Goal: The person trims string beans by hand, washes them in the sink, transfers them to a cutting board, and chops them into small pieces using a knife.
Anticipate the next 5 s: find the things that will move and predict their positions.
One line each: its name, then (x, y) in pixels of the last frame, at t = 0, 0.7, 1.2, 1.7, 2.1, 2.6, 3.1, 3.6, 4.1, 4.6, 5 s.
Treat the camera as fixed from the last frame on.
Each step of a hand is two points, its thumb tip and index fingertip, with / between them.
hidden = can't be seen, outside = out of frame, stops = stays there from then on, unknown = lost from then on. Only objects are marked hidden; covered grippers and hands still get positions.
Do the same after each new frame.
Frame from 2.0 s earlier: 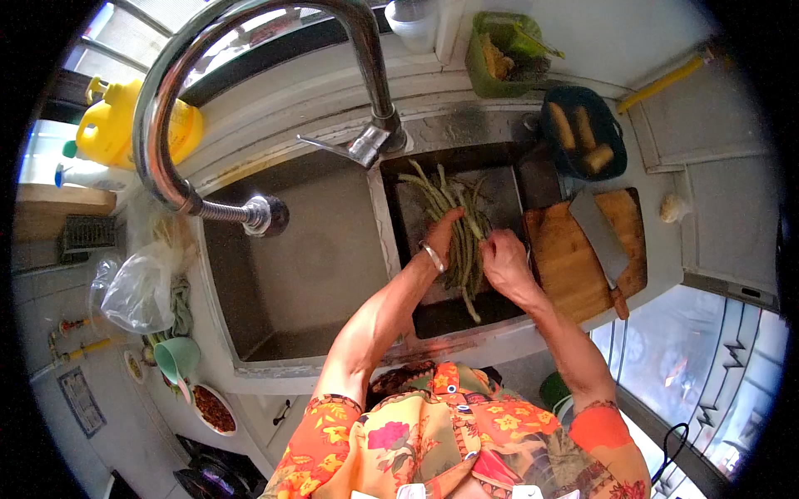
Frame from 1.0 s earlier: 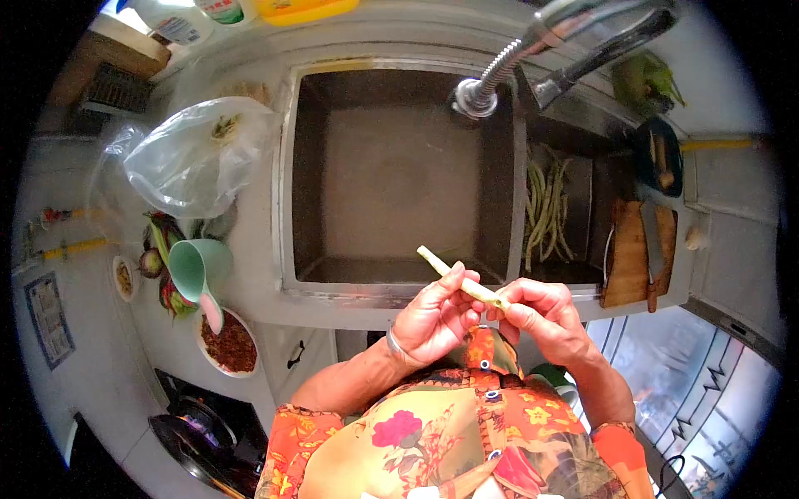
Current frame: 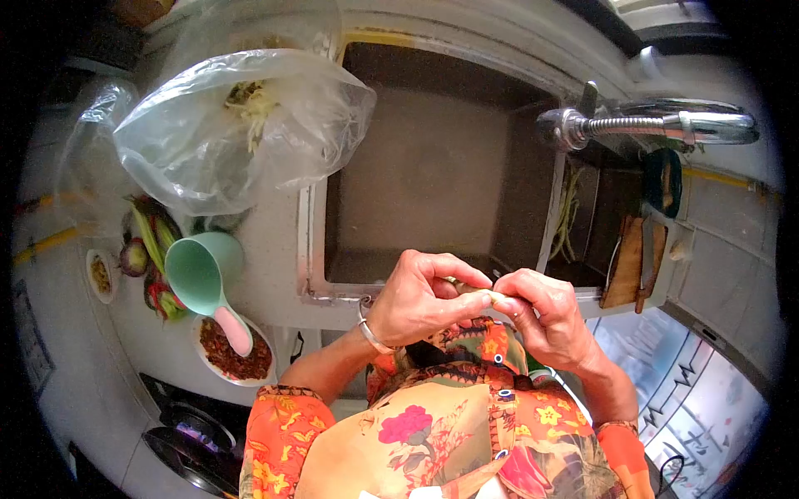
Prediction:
single pale green string bean: (487, 294) (486, 298) (477, 297) (476, 298) (486, 303) (476, 307) (472, 285) (467, 270) (473, 245) (476, 236) (493, 241)
left hand: (483, 299)/(486, 288) (490, 297)/(491, 297) (484, 297)/(487, 294) (481, 304)/(484, 293) (484, 311)/(485, 302) (485, 301)/(481, 296) (475, 271)/(478, 269) (474, 254)/(474, 254) (469, 230)/(474, 229) (461, 209)/(461, 204) (467, 224)/(478, 178)
right hand: (503, 302)/(506, 299) (508, 303)/(509, 300) (500, 303)/(497, 310) (502, 292)/(497, 312) (497, 301)/(500, 312) (494, 286)/(500, 304) (502, 249)/(489, 282) (504, 231)/(493, 277) (524, 184)/(504, 204) (474, 262)/(489, 232) (504, 261)/(516, 250)

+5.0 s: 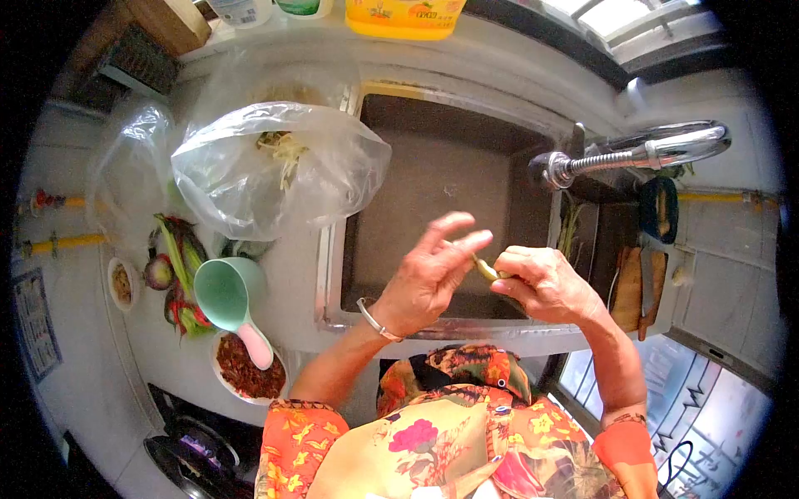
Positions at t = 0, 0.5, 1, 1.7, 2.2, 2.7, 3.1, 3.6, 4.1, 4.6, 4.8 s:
single pale green string bean: (488, 271) (484, 290) (486, 283) (548, 275) (540, 291) (545, 312) (562, 314) (570, 315) (557, 300) (555, 299) (549, 306)
left hand: (465, 256)/(474, 218) (471, 298)/(466, 290) (472, 279)/(471, 295) (349, 253)/(361, 223) (240, 181)/(233, 151) (511, 323)/(507, 325) (563, 329)/(556, 334) (561, 316)/(566, 327) (550, 315)/(548, 320) (547, 305)/(539, 329) (542, 288)/(544, 321)
right hand: (498, 288)/(509, 278) (503, 299)/(511, 291) (495, 297)/(499, 291) (565, 252)/(547, 260) (561, 271)/(542, 277) (570, 289)/(551, 297) (575, 298)/(560, 305) (584, 298)/(567, 302) (571, 287)/(556, 295) stops

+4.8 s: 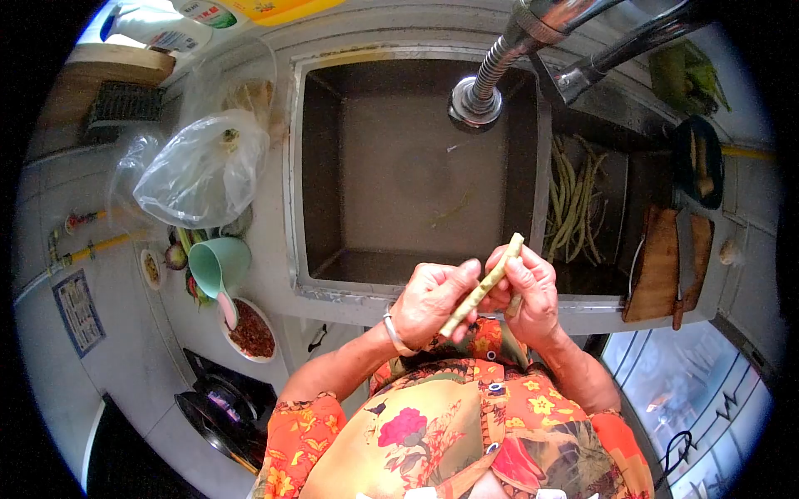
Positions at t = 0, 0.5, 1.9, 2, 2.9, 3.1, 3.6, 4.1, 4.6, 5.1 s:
single pale green string bean: (484, 284) (498, 261) (478, 252) (486, 259) (433, 188) (438, 188) (457, 187) (463, 225) (469, 219) (459, 226)
thin green string bean: (454, 208) (454, 208) hidden hidden hidden hidden (446, 169) (457, 200) (459, 204) (448, 205)
left hand: (473, 260)/(484, 304) (447, 272)/(473, 324) (440, 265)/(440, 287) (429, 293)/(429, 297) (180, 198)/(182, 190) (364, 209)/(365, 200) (400, 199)/(400, 201) (425, 253)/(444, 283) (425, 243)/(430, 267) (435, 254)/(422, 278)
right hand: (513, 260)/(494, 266) (524, 240)/(507, 242) (496, 234)/(480, 239) (502, 231)/(488, 241) (441, 198)/(436, 190) (438, 194)/(439, 183) (445, 173)/(442, 178) (464, 203)/(452, 204) (461, 206)/(456, 204) (456, 205)/(447, 209)

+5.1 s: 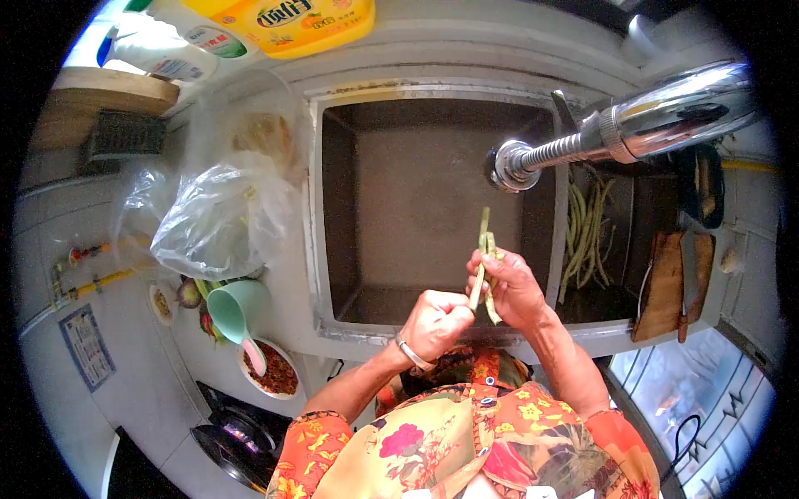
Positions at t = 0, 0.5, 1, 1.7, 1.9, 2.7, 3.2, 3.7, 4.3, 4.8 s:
bunch of string beans: (587, 232) (587, 232) (587, 232) (587, 232) (587, 232) (587, 223) (584, 219) (564, 215) (585, 206) (633, 206)
single pale green string bean: (489, 277) (507, 271) (501, 279) (585, 258) (606, 231) hidden hidden hidden hidden hidden
thin green string bean: (481, 259) (499, 248) (494, 274) (579, 260) hidden hidden hidden hidden hidden hidden
long pale string bean: hidden hidden hidden hidden hidden hidden hidden hidden (615, 222) (628, 249)
left hand: (469, 307)/(456, 329) (320, 326)/(334, 330) (212, 223)/(183, 193) (262, 243)/(254, 210) (516, 269)/(518, 239) (584, 204)/(580, 212) (572, 208)/(559, 216) (534, 218)/(523, 219) (582, 218)/(559, 207) (628, 237)/(627, 237)
right hand: (487, 258)/(477, 260) (505, 251)/(493, 254) (494, 276)/(489, 274) (584, 264)/(578, 258) (603, 236)/(606, 231) (614, 207)/(607, 217) (612, 210)/(632, 208) (587, 208)/(592, 203) (618, 219)/(616, 216) (647, 233)/(641, 226)

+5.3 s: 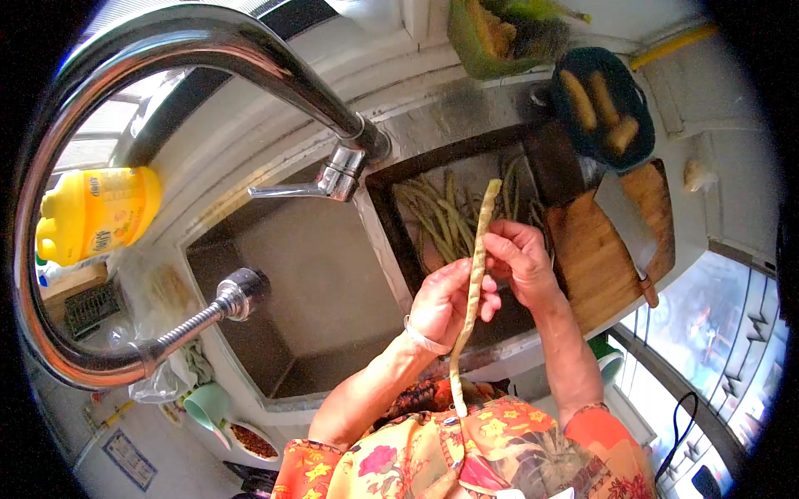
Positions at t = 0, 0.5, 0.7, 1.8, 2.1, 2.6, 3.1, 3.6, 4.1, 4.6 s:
bunch of string beans: (449, 222) (458, 231) (460, 232) (489, 214) (470, 223) (470, 227) (467, 234) (451, 242) (449, 235) (451, 234)
left hand: (464, 263)/(488, 265) (441, 244)/(442, 233) (440, 249)/(434, 237) (481, 210)/(485, 207) (433, 226)/(409, 230) (434, 228)/(431, 228) (491, 235)/(473, 226) (440, 227)/(413, 230) (450, 232)/(409, 238) (448, 231)/(433, 231)
right hand: (489, 236)/(480, 244) (474, 215)/(502, 190) (498, 189)/(536, 179) (501, 208)/(510, 199) (489, 202)/(523, 185) (490, 213)/(509, 180) (510, 220)/(476, 219) (520, 221)/(535, 224) (487, 166)/(497, 150) (462, 223)/(474, 211)

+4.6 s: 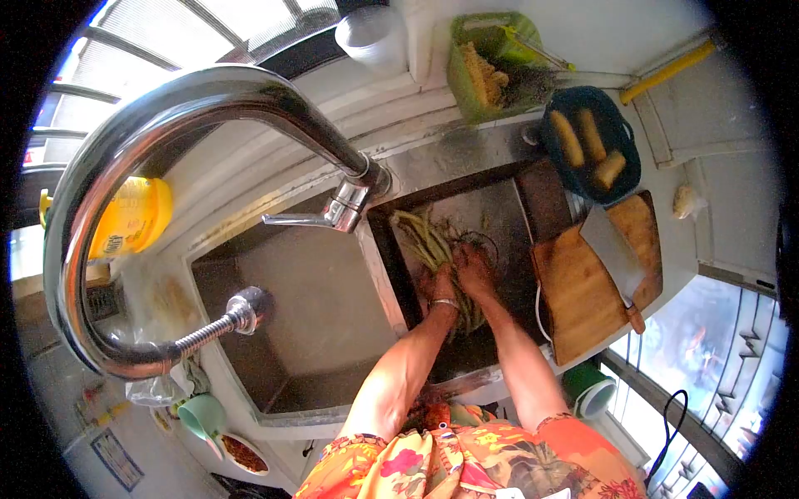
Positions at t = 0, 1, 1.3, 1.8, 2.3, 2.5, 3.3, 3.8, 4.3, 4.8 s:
bunch of string beans: (444, 264) (462, 260) (464, 265) (469, 277) (461, 288) (476, 291) (599, 281) (588, 270) (611, 261) (630, 255)
wooden cutting board: (597, 277) (597, 277) (597, 277) (597, 277) (597, 277) (597, 277) (602, 274) (610, 272) (615, 261) (638, 263)
cleaver with wooden handle: (613, 258) (613, 258) (613, 258) (613, 258) (613, 258) (613, 258) (648, 251) (654, 257) (663, 241) (684, 245)
left hand: (442, 262)/(428, 261) (473, 253)/(454, 249) (494, 286)/(466, 256) (497, 308)/(485, 275) (490, 326)/(473, 289) (511, 331)/(491, 298) (612, 307)/(626, 269) (599, 308)/(612, 256) (624, 289)/(634, 243) (651, 291)/(665, 235)
right hand: (455, 255)/(467, 244) (480, 254)/(482, 245) (537, 271)/(484, 260) (542, 322)/(520, 289) (537, 350)/(568, 326) (616, 316)/(641, 300) (651, 305)/(657, 296) (614, 346)/(617, 328) (631, 318)/(632, 307) (647, 315)/(651, 304)

